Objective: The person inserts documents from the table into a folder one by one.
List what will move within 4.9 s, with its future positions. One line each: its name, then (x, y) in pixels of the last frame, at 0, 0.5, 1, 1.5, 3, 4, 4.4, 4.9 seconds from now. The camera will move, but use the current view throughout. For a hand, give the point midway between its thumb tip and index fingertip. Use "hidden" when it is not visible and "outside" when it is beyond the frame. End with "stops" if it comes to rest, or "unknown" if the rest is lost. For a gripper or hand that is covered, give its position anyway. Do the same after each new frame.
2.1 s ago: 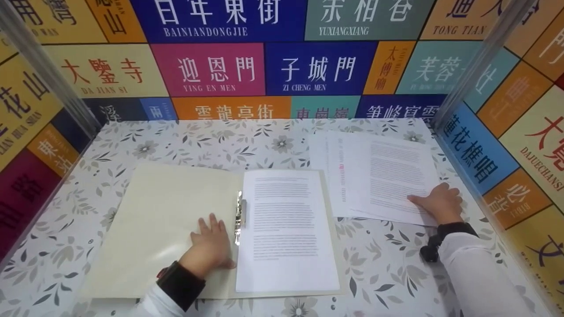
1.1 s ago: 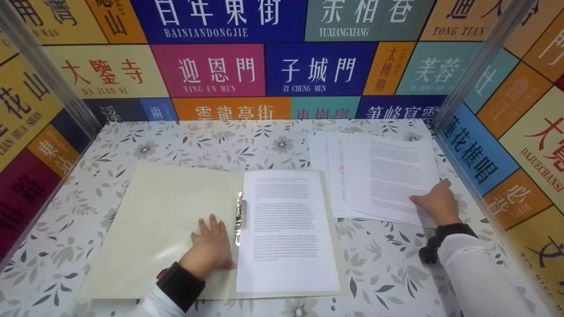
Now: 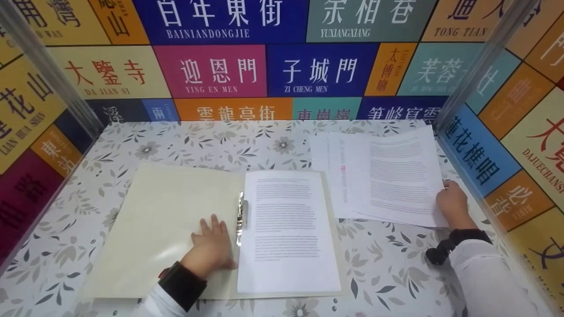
plain printed sheet: (398, 176) (397, 160) (376, 151) (345, 169) (294, 218) (287, 225) stops
right hand: (452, 183) (455, 173) (434, 166) (401, 175) (343, 217) (335, 226) stops

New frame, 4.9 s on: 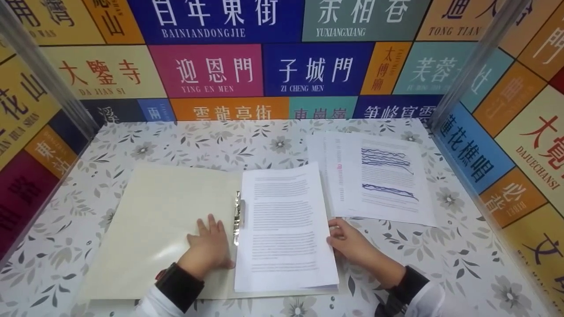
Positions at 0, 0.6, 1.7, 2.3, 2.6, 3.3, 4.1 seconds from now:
right hand: (331, 229) (330, 228) (332, 232) (333, 231) (333, 230) (357, 201) (418, 189)

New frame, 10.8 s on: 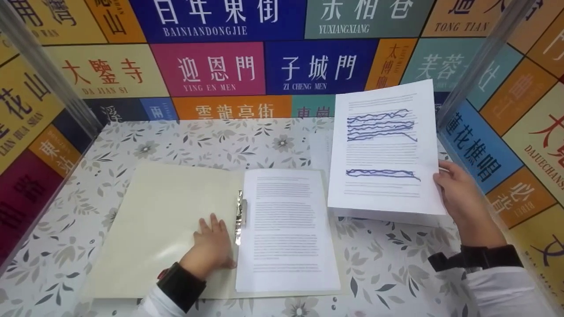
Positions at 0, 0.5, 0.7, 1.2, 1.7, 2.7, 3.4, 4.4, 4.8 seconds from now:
printed sheet with two blue scribbled blocks: (383, 150) (351, 168) (333, 181) (302, 208) (292, 219) (286, 224) stops
right hand: (438, 162) (405, 180) (386, 190) (352, 213) (340, 223) (333, 229) (330, 231) (339, 222) (355, 201)

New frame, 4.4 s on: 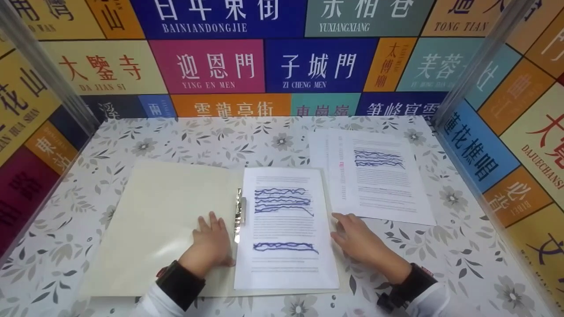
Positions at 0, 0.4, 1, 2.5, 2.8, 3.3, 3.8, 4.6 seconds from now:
right hand: (338, 220) (354, 199) (391, 176) (414, 186) (412, 186) (413, 186) (413, 182) (419, 180)

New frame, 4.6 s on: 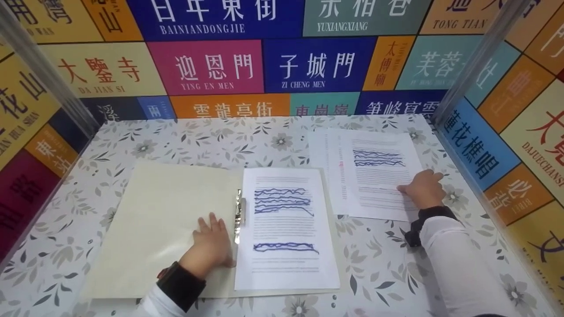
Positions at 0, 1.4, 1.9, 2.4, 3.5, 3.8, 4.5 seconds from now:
printed sheet with one blue scribbled block: (382, 175) (386, 173) hidden hidden (304, 207) (298, 215) (290, 218)
right hand: (419, 179) (434, 177) unknown

